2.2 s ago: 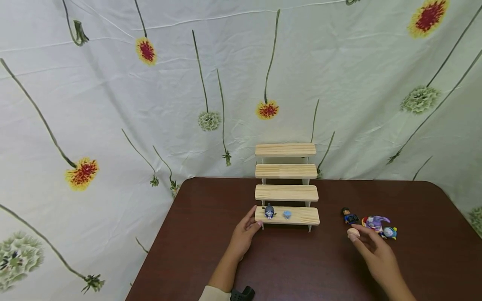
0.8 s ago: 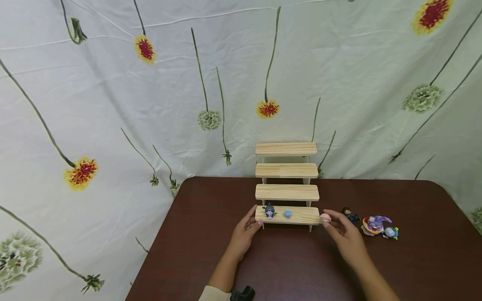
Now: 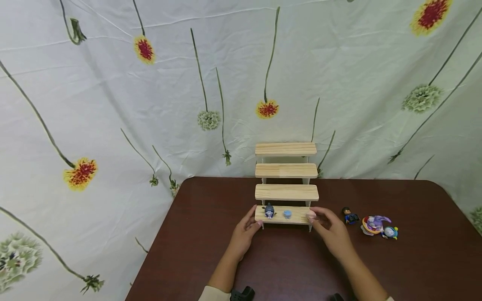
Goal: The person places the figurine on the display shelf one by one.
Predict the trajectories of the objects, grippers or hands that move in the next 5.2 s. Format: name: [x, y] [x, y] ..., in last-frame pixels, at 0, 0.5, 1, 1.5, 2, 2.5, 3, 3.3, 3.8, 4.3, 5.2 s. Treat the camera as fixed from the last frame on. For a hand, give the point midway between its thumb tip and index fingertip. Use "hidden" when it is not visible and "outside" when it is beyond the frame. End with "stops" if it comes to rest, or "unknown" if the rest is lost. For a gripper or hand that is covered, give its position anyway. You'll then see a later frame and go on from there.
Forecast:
small pink figurine: [311, 215] [305, 214] stops
left hand: [249, 213] [249, 213] [249, 212] [249, 212] [249, 212] [249, 212] [245, 210] [241, 209] [241, 205] [245, 197] [248, 193]
right hand: [299, 212] [294, 212] [292, 212] [292, 212] [293, 211] [299, 210] [312, 208] [325, 205] [349, 203] [372, 205] [367, 216]

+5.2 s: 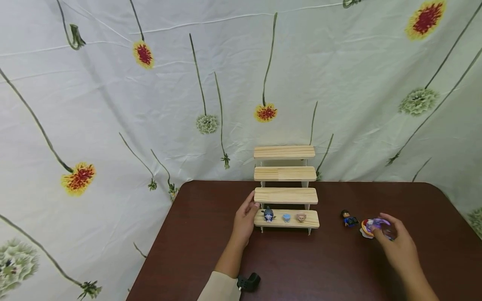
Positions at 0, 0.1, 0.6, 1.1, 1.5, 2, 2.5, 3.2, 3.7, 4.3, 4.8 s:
purple rabbit figurine in a colorful cup: [373, 227] [373, 227] [373, 226] [372, 226] [371, 226] [371, 223] [367, 217] [350, 208] [335, 201] [317, 195] [305, 192]
right hand: [366, 218] [365, 219] [364, 221] [362, 222] [361, 222] [364, 220] [357, 214] [341, 205] [325, 199] [306, 193] [293, 190]

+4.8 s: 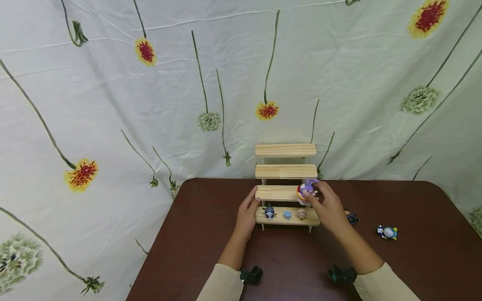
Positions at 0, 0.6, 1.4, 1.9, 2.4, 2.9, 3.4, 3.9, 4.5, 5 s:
purple rabbit figurine in a colorful cup: [306, 190] [298, 185] [290, 185] stops
right hand: [294, 188] [286, 182] [280, 181] [281, 182] [289, 180] [302, 181] [319, 186] [335, 192] [339, 205] [338, 209]

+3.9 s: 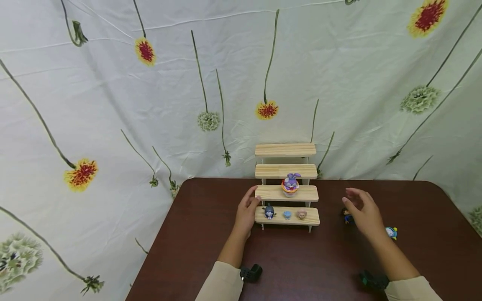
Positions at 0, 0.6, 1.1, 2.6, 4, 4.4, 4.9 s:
black-haired figurine in blue and black: [347, 217] [347, 217] [349, 216] [350, 209] [336, 201] [330, 196] [323, 194]
right hand: [335, 192] [339, 205] [338, 209] [337, 205] [325, 196] [320, 193] [313, 191]

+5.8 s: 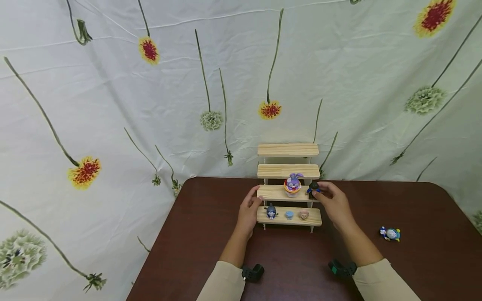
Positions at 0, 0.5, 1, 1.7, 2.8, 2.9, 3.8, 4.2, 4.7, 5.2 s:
right hand: [305, 187] [302, 184] [303, 184] [309, 185] [328, 194] [329, 196] [346, 207] [356, 211] [369, 216] [379, 221]

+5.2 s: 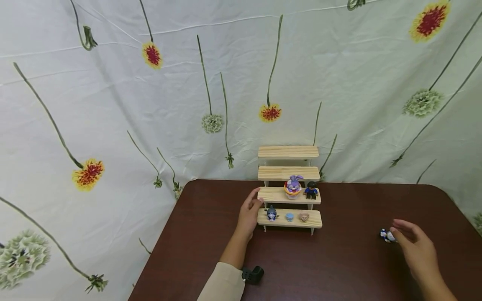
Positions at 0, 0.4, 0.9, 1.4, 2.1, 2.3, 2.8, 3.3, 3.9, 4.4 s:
white figurine with blue and yellow hat: [389, 236] [389, 236] [389, 236] [390, 235] [390, 234] [391, 231] [387, 225] [382, 218] [378, 210] [370, 203]
right hand: [379, 223] [384, 225] [383, 227] [382, 229] [379, 228] [379, 227] [376, 221] [370, 214] [365, 205] [358, 197]

